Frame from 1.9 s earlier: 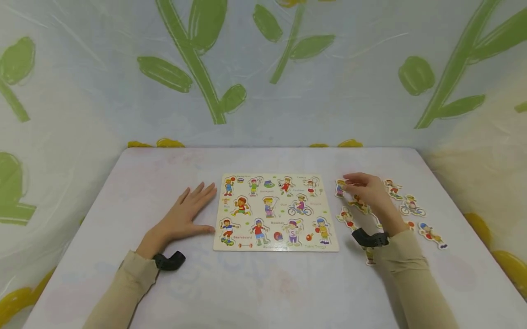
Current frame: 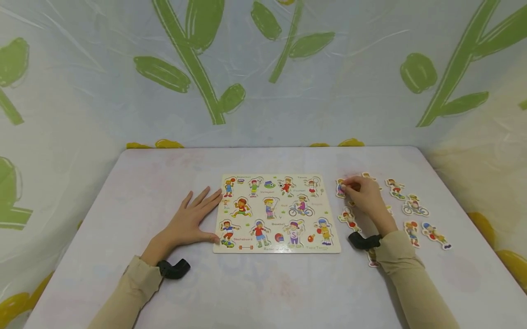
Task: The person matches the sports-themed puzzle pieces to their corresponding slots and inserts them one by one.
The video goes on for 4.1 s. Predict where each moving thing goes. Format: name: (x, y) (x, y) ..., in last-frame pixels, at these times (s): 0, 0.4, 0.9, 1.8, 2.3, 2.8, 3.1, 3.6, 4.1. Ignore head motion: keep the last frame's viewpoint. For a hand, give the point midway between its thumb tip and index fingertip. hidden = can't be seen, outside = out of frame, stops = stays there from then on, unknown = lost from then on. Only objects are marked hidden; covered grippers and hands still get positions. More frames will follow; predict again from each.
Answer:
blond boy in purple puzzle piece: (341, 188) (340, 187) (338, 180) (329, 168) (321, 164) (313, 164) (303, 165) (287, 175) (276, 189)
right hand: (352, 186) (351, 184) (350, 177) (340, 165) (332, 161) (324, 163) (313, 165) (297, 175) (284, 189)

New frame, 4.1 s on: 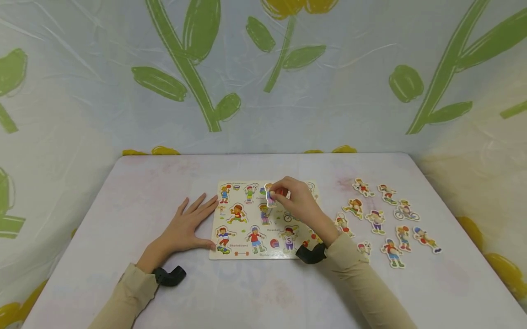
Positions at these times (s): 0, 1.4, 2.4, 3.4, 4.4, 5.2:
blond boy in purple puzzle piece: (271, 195) (266, 213) stops
tennis player puzzle piece: (343, 224) (343, 224) (343, 224) (343, 224) (342, 224) (324, 211)
right hand: (279, 194) (273, 214) (285, 212) (342, 213) (348, 226) (333, 210)

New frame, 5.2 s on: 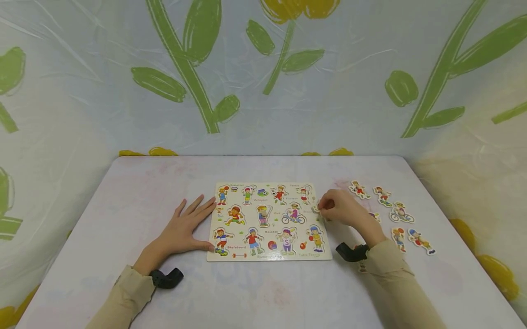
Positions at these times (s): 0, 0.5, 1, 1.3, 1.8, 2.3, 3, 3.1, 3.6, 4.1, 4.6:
tennis player puzzle piece: (321, 212) (308, 197) stops
right hand: (330, 211) (316, 200) (310, 193) (310, 194) (310, 196) (334, 195) (360, 210) stops

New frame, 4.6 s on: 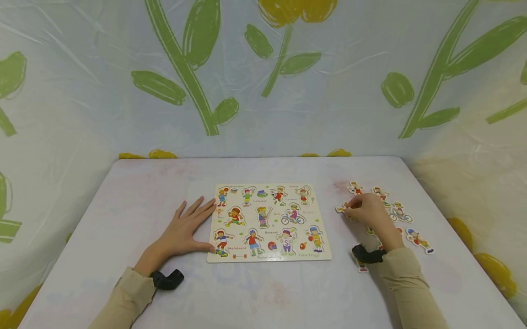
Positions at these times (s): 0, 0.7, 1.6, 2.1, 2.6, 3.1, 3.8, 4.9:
runner puzzle piece: (347, 210) (336, 207) (315, 207) (300, 207) (288, 208) (274, 207) (263, 208) (237, 215)
right hand: (356, 211) (345, 208) (322, 206) (310, 207) (296, 206) (283, 204) (270, 205) (246, 213)

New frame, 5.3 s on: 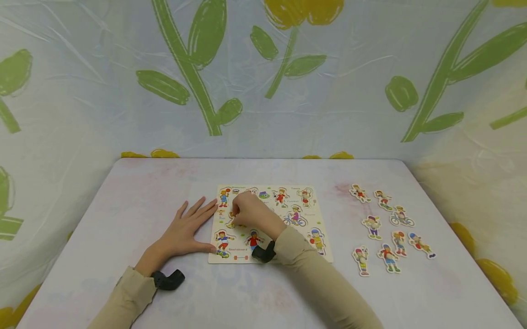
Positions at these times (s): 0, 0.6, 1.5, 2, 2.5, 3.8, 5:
right hand: (243, 220) (241, 221) (260, 211) (280, 207) (304, 200) (359, 190) (364, 193)

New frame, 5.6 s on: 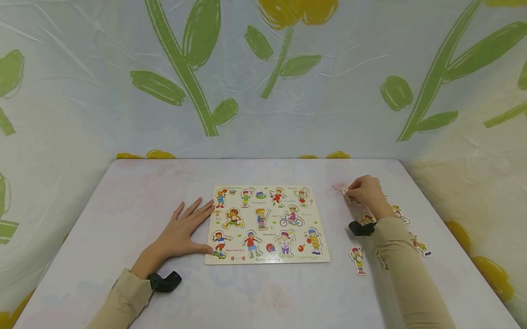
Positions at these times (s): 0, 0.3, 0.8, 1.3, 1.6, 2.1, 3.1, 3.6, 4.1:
soccer player puzzle piece: (352, 195) (347, 196) (337, 195) (326, 196) (322, 196) (315, 194) (298, 192) (286, 192) (279, 197)
right hand: (357, 193) (354, 194) (345, 193) (334, 192) (329, 192) (323, 190) (304, 188) (293, 189) (285, 193)

